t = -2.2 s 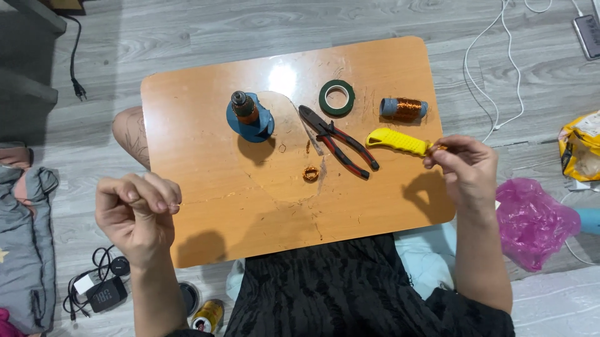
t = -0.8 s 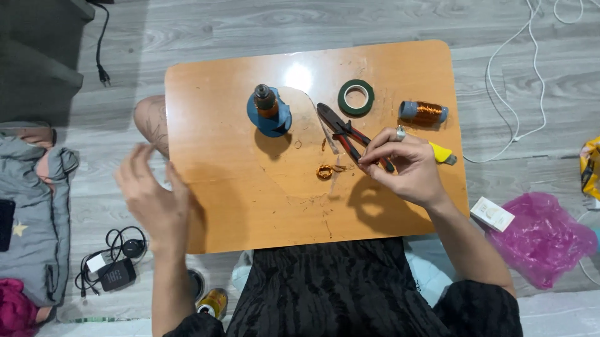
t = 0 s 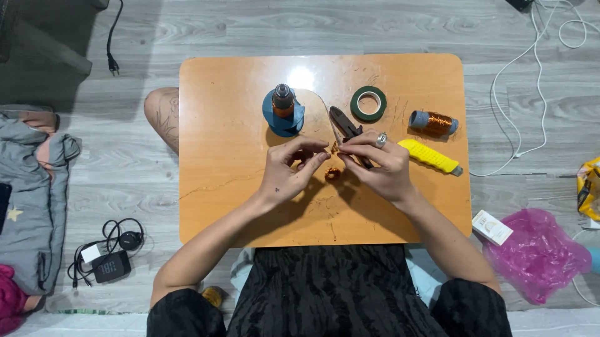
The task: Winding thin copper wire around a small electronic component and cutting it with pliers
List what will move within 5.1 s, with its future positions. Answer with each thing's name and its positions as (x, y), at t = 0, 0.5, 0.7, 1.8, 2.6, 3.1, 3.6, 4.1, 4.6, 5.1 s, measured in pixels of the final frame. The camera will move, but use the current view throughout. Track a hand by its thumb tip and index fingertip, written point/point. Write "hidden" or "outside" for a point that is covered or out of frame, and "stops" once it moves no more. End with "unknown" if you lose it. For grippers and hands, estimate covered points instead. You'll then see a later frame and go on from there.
small copper wire coil: (333, 151) (328, 151) (329, 152) (329, 156) (328, 154) (343, 135) (353, 141) (390, 113) (371, 141) (345, 163)
left hand: (324, 154)/(330, 144) (328, 159)/(327, 142) (329, 162)/(329, 142) (326, 160)/(326, 147) (315, 149)/(322, 153) (323, 154)/(328, 161) (320, 154)/(320, 157) (315, 156)/(315, 157) (319, 156)/(322, 152) (334, 177)/(338, 161)
right hand: (343, 149)/(340, 149) (333, 157)/(332, 150) (334, 159)/(334, 151) (336, 160)/(339, 146) (334, 169)/(334, 159) (351, 141)/(350, 135) (357, 149)/(360, 147) (395, 122)/(399, 120) (375, 145)/(374, 137) (359, 167)/(356, 155)

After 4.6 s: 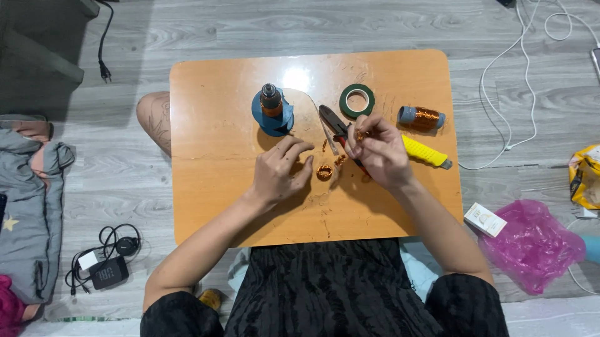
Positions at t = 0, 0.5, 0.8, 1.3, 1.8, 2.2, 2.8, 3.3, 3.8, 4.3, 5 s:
small copper wire coil: (360, 137) (335, 159) (319, 162) (318, 162) (322, 150) stops
thin copper wire strand: (230, 159) (225, 154) (227, 153) (227, 150) (227, 148) (226, 148) (226, 152) (226, 153) (226, 156) stops
left hand: (310, 153)/(312, 149) (326, 174)/(329, 158) (315, 158)/(321, 152) (314, 158)/(318, 146) (312, 154)/(319, 142) (314, 151)/(323, 139) (315, 147)/(318, 144) (314, 147)/(317, 144) (315, 150)/(317, 144) (314, 149)/(316, 149) (315, 151)/(319, 149)
right hand: (365, 140)/(363, 132) (350, 162)/(346, 151) (338, 158)/(338, 155) (311, 167)/(322, 156) (323, 152)/(324, 148) (326, 152)/(324, 153) (327, 146)/(322, 148) (320, 152)/(320, 145) (319, 157)/(318, 149) (322, 154)/(327, 136) (323, 152)/(324, 146)

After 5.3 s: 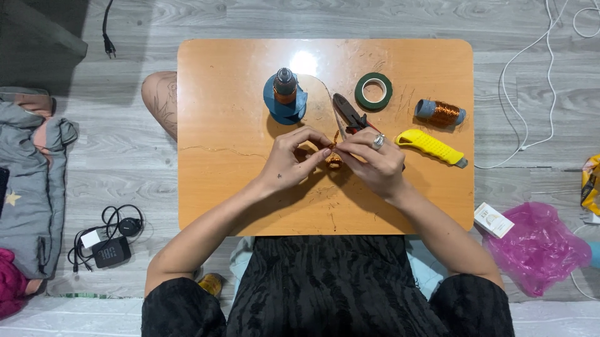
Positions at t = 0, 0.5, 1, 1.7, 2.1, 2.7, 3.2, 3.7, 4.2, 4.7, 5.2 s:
small copper wire coil: (333, 147) (328, 140) (333, 145) (329, 149) (328, 152) (348, 141) (344, 146) (340, 150) (336, 155) (334, 163) (332, 172)
thin copper wire strand: (234, 153) (235, 158) (235, 167) (240, 180) (236, 184) (239, 184) hidden hidden hidden hidden hidden
left hand: (328, 149)/(331, 145) (324, 142)/(326, 138) (329, 146)/(329, 142) (327, 142)/(328, 140) (327, 142)/(325, 142) (310, 135)/(312, 136) (296, 124)/(298, 127) (304, 128)/(304, 131) (301, 116)/(302, 120) (286, 113)/(288, 116) (256, 99)/(262, 103)
right hand: (338, 144)/(338, 147) (327, 160)/(329, 159) (330, 154)/(334, 143) (331, 150)/(330, 147) (330, 155)/(330, 150) (342, 146)/(342, 142) (333, 156)/(331, 155) (326, 173)/(323, 170) (333, 161)/(330, 150) (366, 118)/(366, 114) (339, 149)/(333, 151)

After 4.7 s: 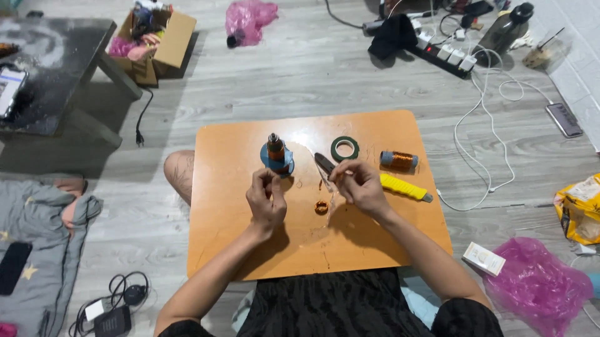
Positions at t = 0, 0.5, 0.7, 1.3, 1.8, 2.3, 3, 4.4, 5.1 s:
small copper wire coil: (318, 210) (319, 217) (319, 220) (319, 215) (320, 210) (337, 231) hidden (407, 250) (515, 188)
thin copper wire strand: hidden hidden hidden hidden (273, 205) (279, 220) (293, 222) (303, 229) (311, 234)
left hand: (277, 175)/(278, 178) (253, 164)/(258, 167) (258, 163)/(262, 168) (248, 161)/(251, 164) (231, 157)/(235, 160) (243, 158)/(245, 162) (232, 165)/(234, 169) (237, 175)/(237, 179) (228, 208)/(230, 210)
right hand: (341, 175)/(339, 171) (321, 199)/(316, 200) (320, 217)/(315, 213) (351, 168)/(353, 166) (324, 215)/(325, 214) (335, 230)/(336, 229) (383, 216)/(379, 214) (409, 249)/(416, 238) (522, 189)/(524, 182)

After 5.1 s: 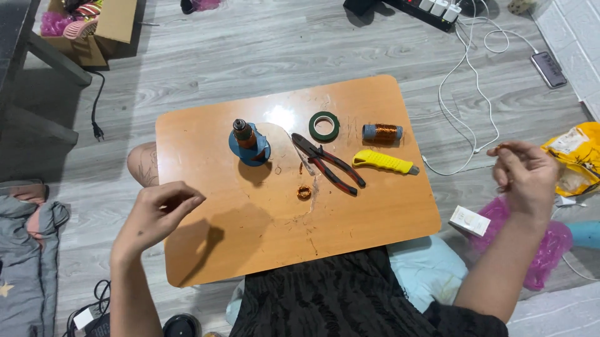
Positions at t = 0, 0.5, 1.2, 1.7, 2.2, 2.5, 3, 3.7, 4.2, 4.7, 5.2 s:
small copper wire coil: (497, 150) hidden hidden (451, 171) stops
copper-wound rod with green tape: (245, 135) (245, 135) (245, 135) (245, 135) (245, 135) (244, 135) (251, 160) (282, 177) stops
thin copper wire strand: (291, 219) (288, 220) (292, 180) (290, 169) (298, 165) (294, 171) (298, 168) (304, 163) (298, 179) (298, 177) (301, 172)
left hand: (199, 202)/(201, 203) (174, 198)/(177, 199) (277, 178)/(278, 177) (278, 174)/(279, 170) (255, 150)/(231, 132) (256, 142)/(239, 125) (268, 171)/(261, 151) (272, 173)/(290, 164) (291, 185)/(292, 166) stops
right hand: (503, 152)/(506, 144) (545, 146)/(543, 140) (442, 126)/(438, 120) (304, 165)/(300, 166) (301, 165)/(298, 165) (298, 170)/(295, 171) (301, 169)/(300, 169) (310, 160)/(309, 162) (297, 176)/(301, 179) (300, 175)/(300, 178) (303, 173)/(304, 172)

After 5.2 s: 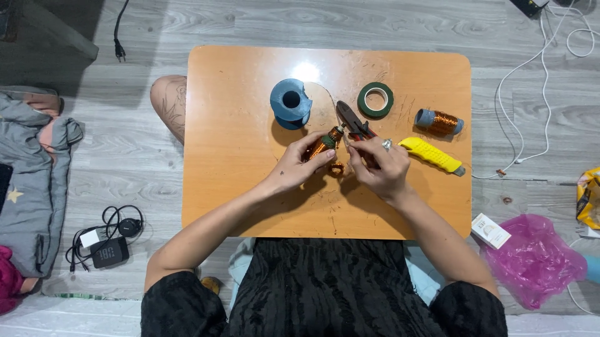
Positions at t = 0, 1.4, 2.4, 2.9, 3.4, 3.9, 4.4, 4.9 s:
copper-wound rod with green tape: (322, 146) (324, 152) (320, 159) (324, 171) (320, 159) (314, 149) stops
thin copper wire strand: (349, 143) (338, 158) (336, 161) (335, 157) (331, 162) (329, 157) stops
left hand: (334, 153)/(337, 135) (325, 144)/(334, 147) (320, 156)/(330, 155) (329, 179)/(325, 166) (325, 167)/(319, 153) (319, 157)/(318, 147) (319, 149)/(320, 145) (319, 146)/(321, 144)
right hand: (351, 144)/(353, 144) (341, 158)/(342, 159) (340, 162)/(340, 161) (342, 155)/(344, 157) (339, 161)/(339, 163) (341, 161)/(334, 160) (343, 160)/(332, 158) (339, 163)/(330, 160)

